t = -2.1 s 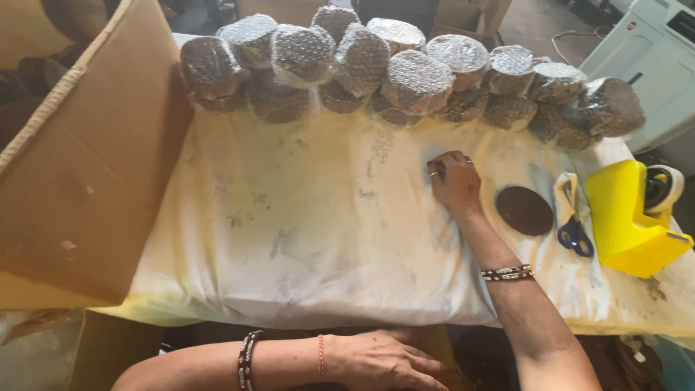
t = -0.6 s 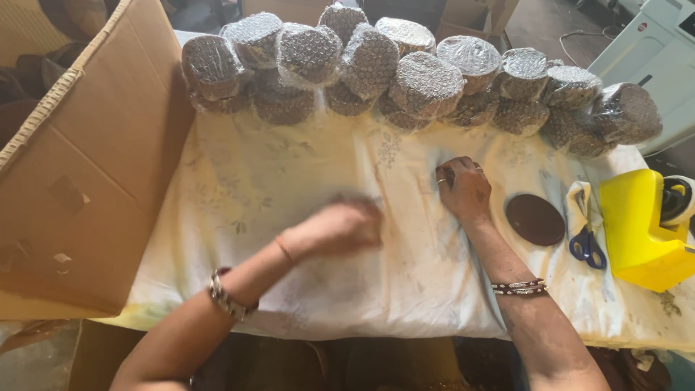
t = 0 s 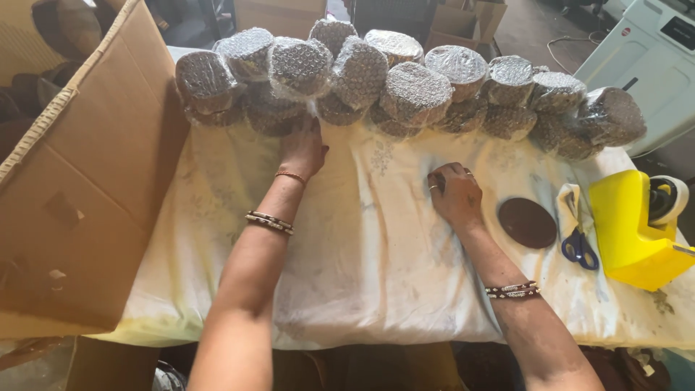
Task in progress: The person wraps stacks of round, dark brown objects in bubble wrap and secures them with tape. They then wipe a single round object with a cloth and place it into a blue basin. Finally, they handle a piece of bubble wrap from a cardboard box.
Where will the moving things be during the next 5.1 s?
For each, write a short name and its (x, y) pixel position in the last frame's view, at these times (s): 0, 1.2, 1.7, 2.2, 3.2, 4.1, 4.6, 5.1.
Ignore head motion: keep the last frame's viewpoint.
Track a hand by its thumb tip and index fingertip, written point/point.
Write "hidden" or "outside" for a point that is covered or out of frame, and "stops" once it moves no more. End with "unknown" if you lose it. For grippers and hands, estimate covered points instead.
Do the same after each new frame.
small cream cloth: (568, 205) (568, 205) (568, 205) (568, 205) (568, 205) (568, 205) (568, 202) (545, 159)
right hand: (433, 179)/(436, 176) (430, 177)/(432, 176) (430, 177)/(432, 175) (432, 178)/(435, 176) (438, 185)/(440, 181) (455, 220)/(461, 205) (558, 216)/(574, 205) (544, 158)/(552, 160)

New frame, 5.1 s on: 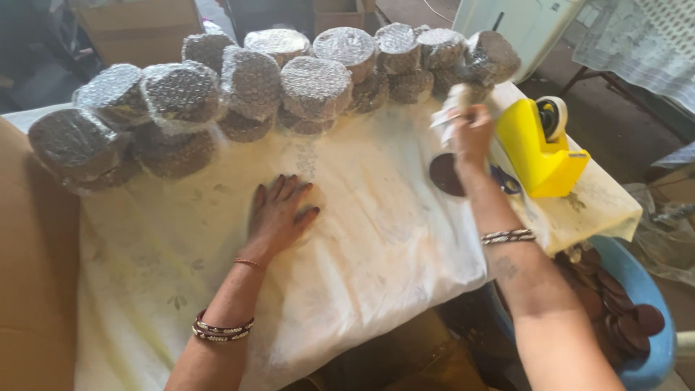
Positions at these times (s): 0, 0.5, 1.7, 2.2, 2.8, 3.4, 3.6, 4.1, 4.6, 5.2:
small cream cloth: (451, 112) (287, 182) (300, 194) (303, 194) (303, 190) (332, 158) (329, 160) (323, 166) (311, 151) (307, 156)
dark brown wooden coaster holder: hidden hidden outside outside outside (280, 190) (281, 180) (292, 179) (307, 181) (305, 187)
left hand: (315, 212)/(307, 185) (313, 216)/(303, 196) outside outside outside (284, 174)/(278, 160) (262, 168)/(240, 145) (314, 198)/(266, 148) (304, 180)/(312, 171) (308, 182)/(292, 160)
right hand: (449, 111)/(456, 110) (299, 197)/(285, 181) (301, 205)/(292, 188) (303, 204)/(293, 188) (304, 199)/(294, 184) (331, 162)/(329, 153) (328, 165)/(326, 156) (323, 175)/(316, 160) (319, 165)/(310, 156) (313, 172)/(304, 159)

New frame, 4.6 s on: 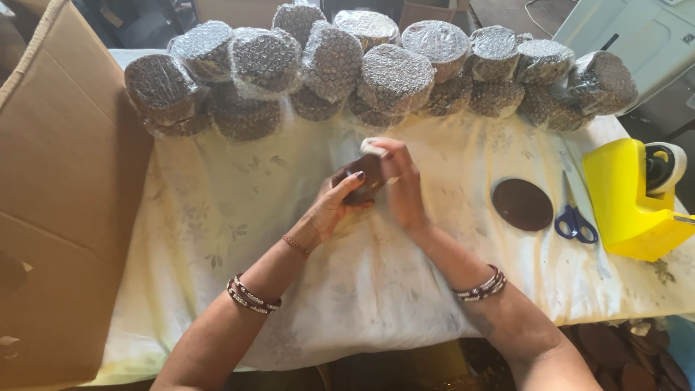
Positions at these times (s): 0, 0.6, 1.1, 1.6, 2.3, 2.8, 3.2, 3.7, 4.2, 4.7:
small cream cloth: (372, 147) (367, 151) (385, 151) (394, 161) (359, 175) (353, 168) (352, 174) (363, 174) (350, 181) (355, 186)
dark brown wooden coaster holder: (359, 176) (356, 181) (362, 168) (358, 179) (361, 196) (344, 190) (333, 177) (341, 186) stops
left hand: (357, 174)/(366, 166) (360, 177)/(349, 150) (373, 202)/(335, 131) (329, 155)/(367, 160) (361, 182)/(364, 160) (331, 181)/(343, 166) (302, 167)/(329, 156) (323, 177)/(338, 172) (323, 170)/(347, 162) (318, 165)/(343, 164)
right hand: (377, 162)/(370, 152) (370, 168)/(364, 153) (379, 151)/(370, 144) (383, 157)/(379, 154) (370, 166)/(360, 160) (361, 154)/(346, 154) (341, 175)/(345, 156) (357, 173)/(360, 157) (346, 184)/(349, 165) (343, 190)/(351, 159)

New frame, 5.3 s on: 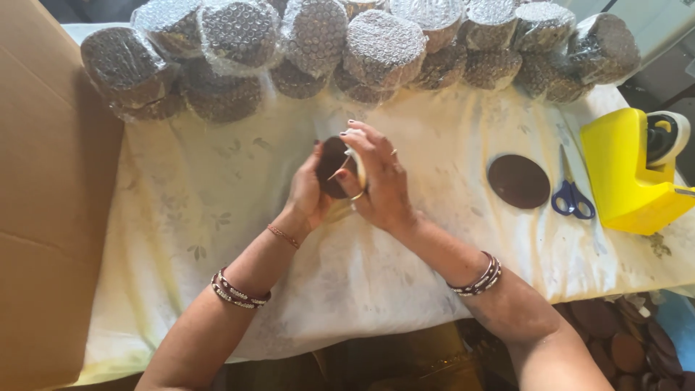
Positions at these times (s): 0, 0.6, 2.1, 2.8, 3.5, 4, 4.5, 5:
small cream cloth: (353, 150) (361, 139) (329, 170) (340, 183) (334, 181) (346, 146) (373, 144) (368, 148)
dark brown wooden coaster holder: (337, 167) (344, 162) (342, 187) hidden hidden (348, 169) (364, 168) (368, 175)
left hand: (314, 143)/(341, 144) (367, 180)/(330, 125) (370, 204)/(371, 171) (372, 200)/(367, 180) (370, 195)/(371, 173) (338, 143)/(358, 138) (344, 149)/(371, 143) (372, 178)/(375, 166)
right hand: (343, 162)/(351, 131) (354, 160)/(359, 128) (337, 168)/(332, 161) (340, 167)/(340, 159) (340, 173)/(335, 166) (355, 159)/(353, 128) (376, 128)/(360, 132) (374, 134)/(363, 137)

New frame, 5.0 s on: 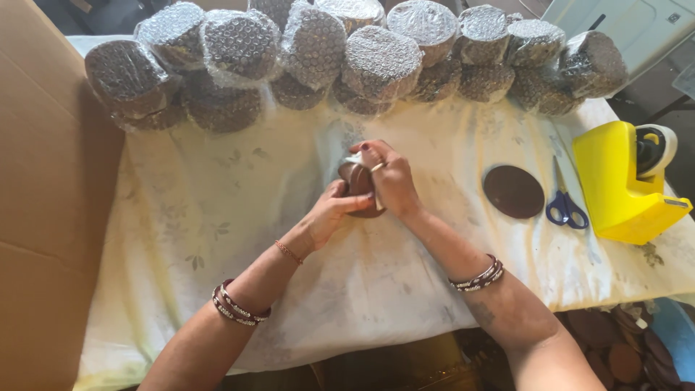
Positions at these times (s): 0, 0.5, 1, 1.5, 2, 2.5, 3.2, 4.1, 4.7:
small cream cloth: (359, 162) (359, 169) (359, 165) (364, 166) (343, 172) (345, 158) (349, 163) (373, 146) (358, 163)
dark brown wooden coaster holder: (361, 188) (351, 183) (354, 183) (339, 158) (339, 190) (345, 186) (351, 189) (332, 166) (352, 187)
left hand: (364, 191)/(368, 179) (370, 208)/(366, 166) (369, 206)/(366, 172) (319, 150)/(331, 134) (323, 158)/(345, 157) (348, 177)/(347, 145) (343, 166)/(350, 148) (317, 154)/(332, 141) (362, 180)/(354, 146)
right hand: (365, 148)/(355, 151) (364, 160)/(362, 154) (363, 149)/(350, 153) (357, 161)/(362, 148) (345, 175)/(338, 150) (356, 173)/(347, 148) (369, 173)/(353, 150) (375, 144)/(376, 123) (371, 172)/(358, 149)

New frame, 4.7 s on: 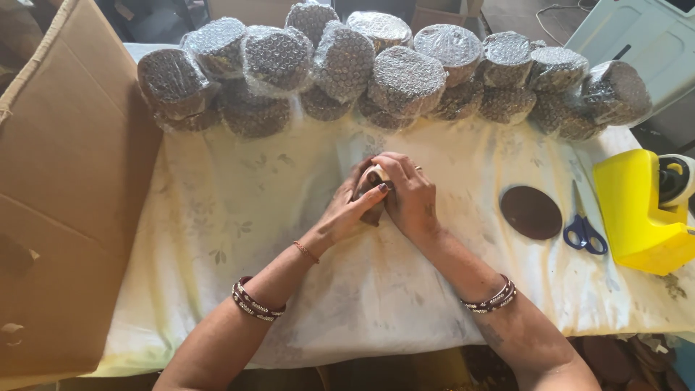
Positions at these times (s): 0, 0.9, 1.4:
small cream cloth: (378, 173) (388, 164) (390, 164)
left hand: (381, 189)/(375, 156) (377, 182)/(384, 165) (367, 176)/(370, 153)

